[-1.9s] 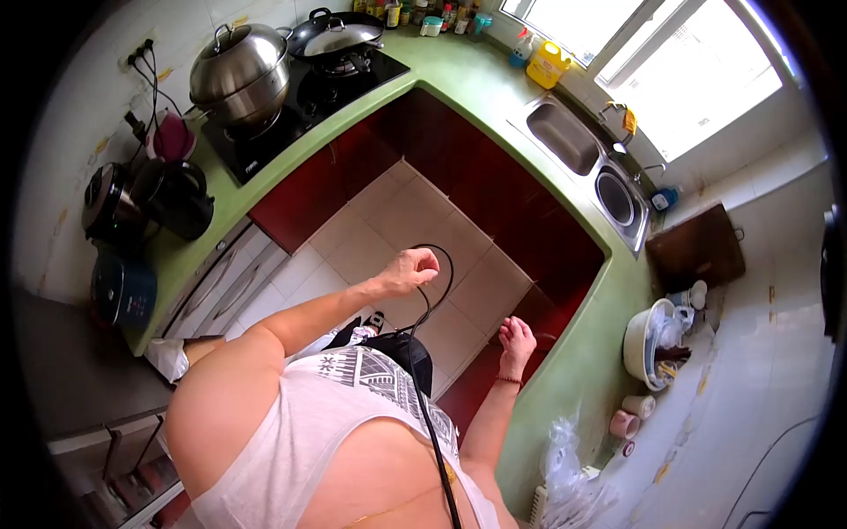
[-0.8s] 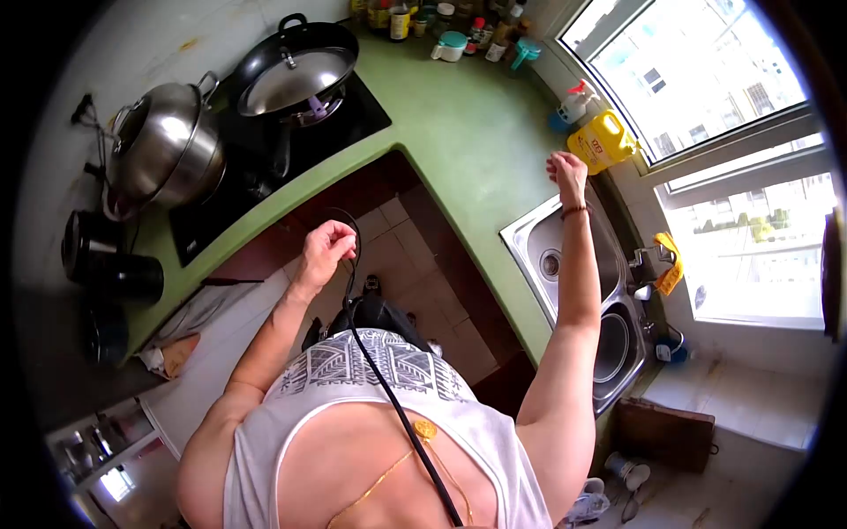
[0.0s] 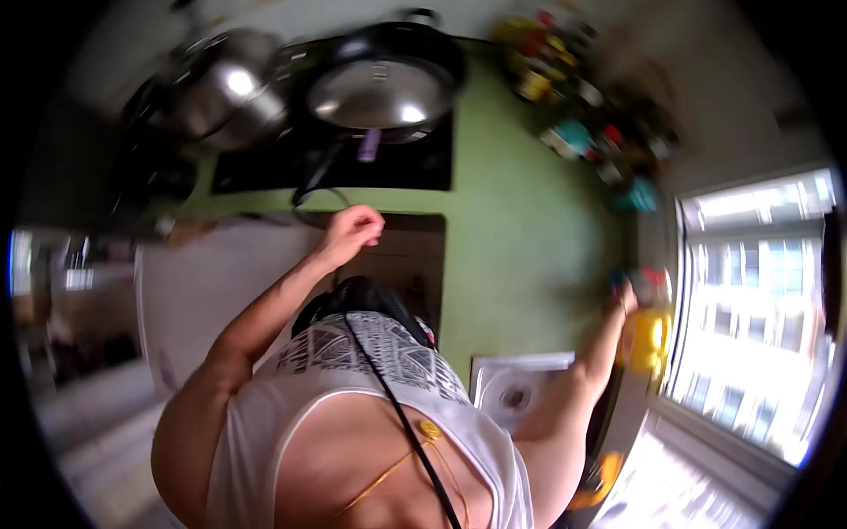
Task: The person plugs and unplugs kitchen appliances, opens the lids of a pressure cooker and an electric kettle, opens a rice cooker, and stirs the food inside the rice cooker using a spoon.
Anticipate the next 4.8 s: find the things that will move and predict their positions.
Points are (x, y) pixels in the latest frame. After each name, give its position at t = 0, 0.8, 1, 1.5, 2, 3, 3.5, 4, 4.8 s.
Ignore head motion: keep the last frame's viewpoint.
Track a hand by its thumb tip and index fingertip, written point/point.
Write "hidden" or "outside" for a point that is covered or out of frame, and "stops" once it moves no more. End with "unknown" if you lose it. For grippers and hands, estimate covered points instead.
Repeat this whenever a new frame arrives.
steel wok lid: (379, 91) (379, 91) (374, 91) (395, 49) (358, 80) (330, 94) stops
purple-handled spatula: (369, 144) (369, 144) (369, 144) (369, 115) hidden hidden hidden hidden hidden
black kettle power plug: (156, 22) (156, 22) (156, 22) (156, 22) (156, 22) (156, 22) (156, 22) (156, 22) outside
left hand: (379, 225)/(380, 224) (307, 162)/(302, 173) (307, 163)/(295, 156) (377, 141)/(377, 146) (354, 142)/(347, 133) (126, 229)/(132, 227) (132, 203)/(134, 200) (138, 188)/(135, 183) (133, 189)/(132, 185)
right hand: (625, 276)/(623, 279) (372, 73)/(382, 71) (370, 52)/(384, 55) (427, 11)/(429, 13) (369, 37)/(380, 38) (139, 127)/(140, 120) (140, 181)/(143, 171) (123, 101)/(128, 97) outside

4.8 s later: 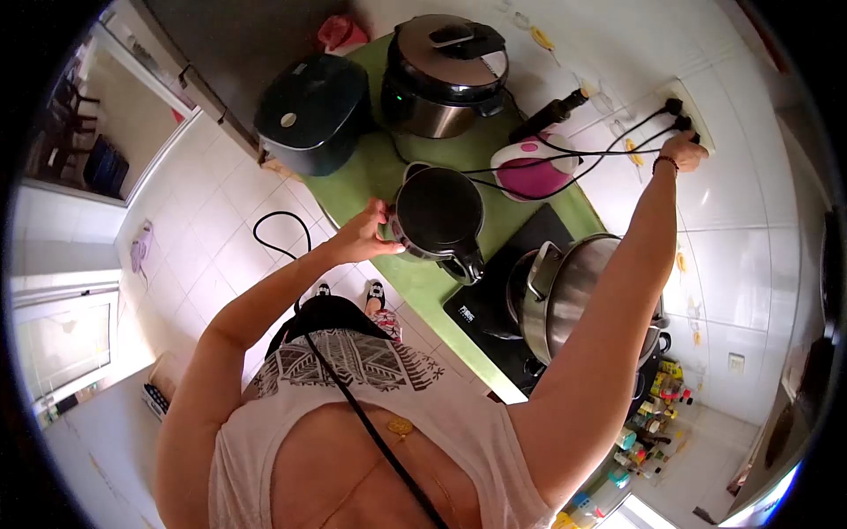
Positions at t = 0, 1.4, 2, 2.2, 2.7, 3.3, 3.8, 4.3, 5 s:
black electric kettle: (435, 218) (417, 223) (427, 223) stops
left hand: (402, 247)/(388, 212) (324, 211)/(329, 201) (288, 213)/(296, 210) (297, 217)/(304, 213) (281, 212)/(291, 209) (206, 204)/(214, 207) (178, 204)/(184, 204) (189, 170)/(192, 176) (204, 147)/(206, 154)
right hand: (688, 128)/(694, 150) (485, 251)/(477, 257) (491, 270)/(485, 258) (494, 269)/(490, 259) (505, 275)/(501, 262) (448, 77)/(450, 83) (504, 25)/(517, 36) (634, 126)/(632, 126) (601, 102)/(608, 121)

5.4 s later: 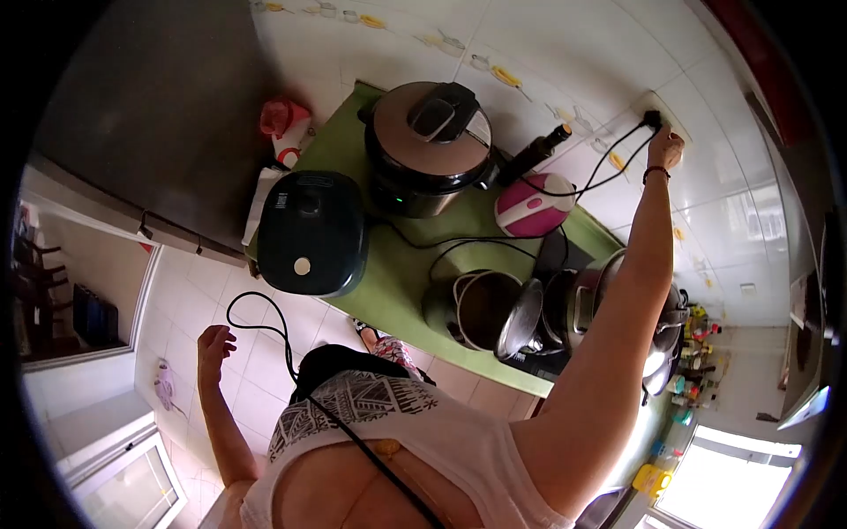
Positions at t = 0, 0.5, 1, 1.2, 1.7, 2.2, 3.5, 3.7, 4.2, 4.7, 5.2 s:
black pressure cooker power plug: (663, 131) (665, 131) (548, 181) (564, 193) hidden hidden hidden hidden hidden hidden hidden
pressure cooker lid: (430, 128) (430, 128) (430, 128) (430, 128) (431, 126) (430, 125) (499, 126) (496, 128) (501, 153) stops
left hand: (223, 328)/(228, 331) (215, 330)/(220, 333) (272, 284)/(274, 277) (264, 310)/(263, 302) (245, 317)/(243, 308) (233, 326)/(231, 320) (227, 342)/(223, 337) (227, 345)/(222, 341) (239, 315)/(237, 308) (252, 310)/(249, 302) (261, 324)/(261, 318)
right hand: (663, 124)/(668, 137) (662, 124)/(665, 137) (538, 180)/(556, 182) (563, 177)/(577, 183) (401, 113)/(428, 128) (428, 133)/(451, 106) (508, 105)/(504, 109) (502, 110)/(498, 116) (547, 111)/(548, 118) (589, 192)/(590, 197) (605, 204)/(605, 210)

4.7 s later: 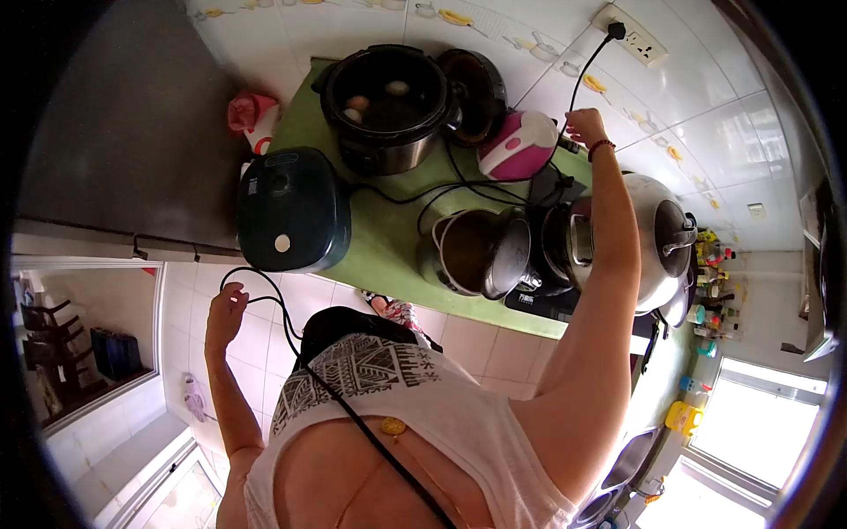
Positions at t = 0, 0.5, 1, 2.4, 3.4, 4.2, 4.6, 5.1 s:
pressure cooker lid: (472, 97) (472, 97) (472, 97) (472, 97) (472, 97) (462, 84) (448, 72) (419, 56)
dark glass bottle: (566, 142) (566, 142) (563, 145) (545, 92) (522, 89) (512, 95) (492, 89) (479, 80)
left hand: (244, 295)/(241, 288) (253, 307)/(252, 300) (266, 321)/(265, 318) (552, 97)/(550, 85) (539, 86)/(531, 69) (455, 51)/(460, 49) (413, 40)/(431, 31) (384, 41)/(398, 24)
right hand: (566, 116)/(568, 122) (586, 126)/(586, 132) (573, 134)/(569, 140) (581, 65)/(542, 78) (554, 84)/(572, 66) (522, 74)/(536, 64) (498, 67)/(511, 53) (482, 56)/(498, 43)

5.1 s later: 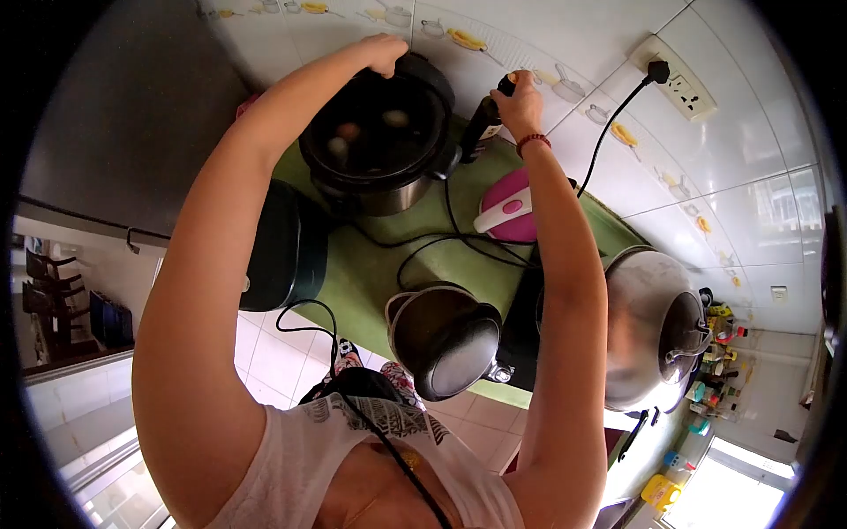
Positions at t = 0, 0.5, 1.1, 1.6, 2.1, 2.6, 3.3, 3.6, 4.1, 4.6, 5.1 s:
black electric kettle: (442, 337) (442, 337) (442, 337) (442, 337) (447, 320) (466, 286) (459, 269) stops
pressure cooker lid: (426, 82) (429, 89) (408, 117) hidden hidden hidden hidden hidden hidden hidden hidden
pink and white appliance: (511, 208) (517, 209) (519, 190) (514, 164) (525, 155) stops
dark teal rice cooker: (286, 247) (286, 247) (286, 247) (286, 247) (286, 247) (286, 247) (286, 247) (286, 247) (225, 290) (236, 273) (245, 268)
left hand: (384, 63)/(403, 43) (403, 81)/(422, 60) (403, 234)/(418, 219) (385, 292)/(403, 270) (401, 363)/(407, 302) (427, 351)/(386, 295) (236, 320)/(233, 301) (210, 302)/(208, 291) (214, 285)/(216, 268) (212, 285)/(212, 265) (208, 304)/(189, 263)
right hand: (492, 90)/(514, 76) (511, 185)/(528, 197) (495, 182)/(500, 191) (500, 164)/(503, 174) (535, 364)/(522, 352) (536, 317)/(512, 294) (499, 329)/(492, 321) (357, 350)/(359, 344) (264, 308)/(292, 292) (245, 284)/(304, 282) (264, 264)/(322, 263)

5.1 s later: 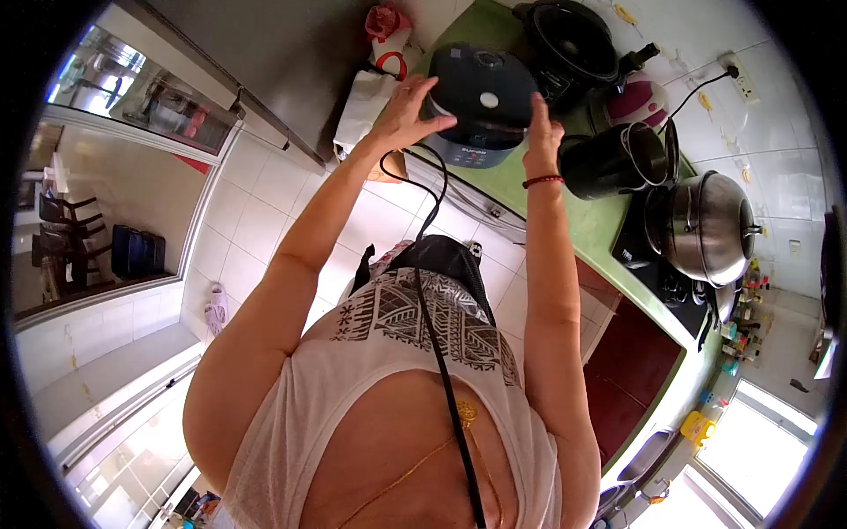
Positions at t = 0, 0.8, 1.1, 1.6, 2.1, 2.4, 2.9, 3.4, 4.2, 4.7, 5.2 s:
left hand: (448, 122)/(433, 78) (449, 16)/outside (440, 43)/(427, 22) (616, 310)/(627, 283) (640, 469)/(637, 470) (669, 471)/(659, 466) outside outside outside unknown
right hand: (535, 97)/(550, 120) (552, 161)/(536, 153) (570, 195)/(552, 181) (626, 404)/(624, 391) outside outside outside outside outside outside outside

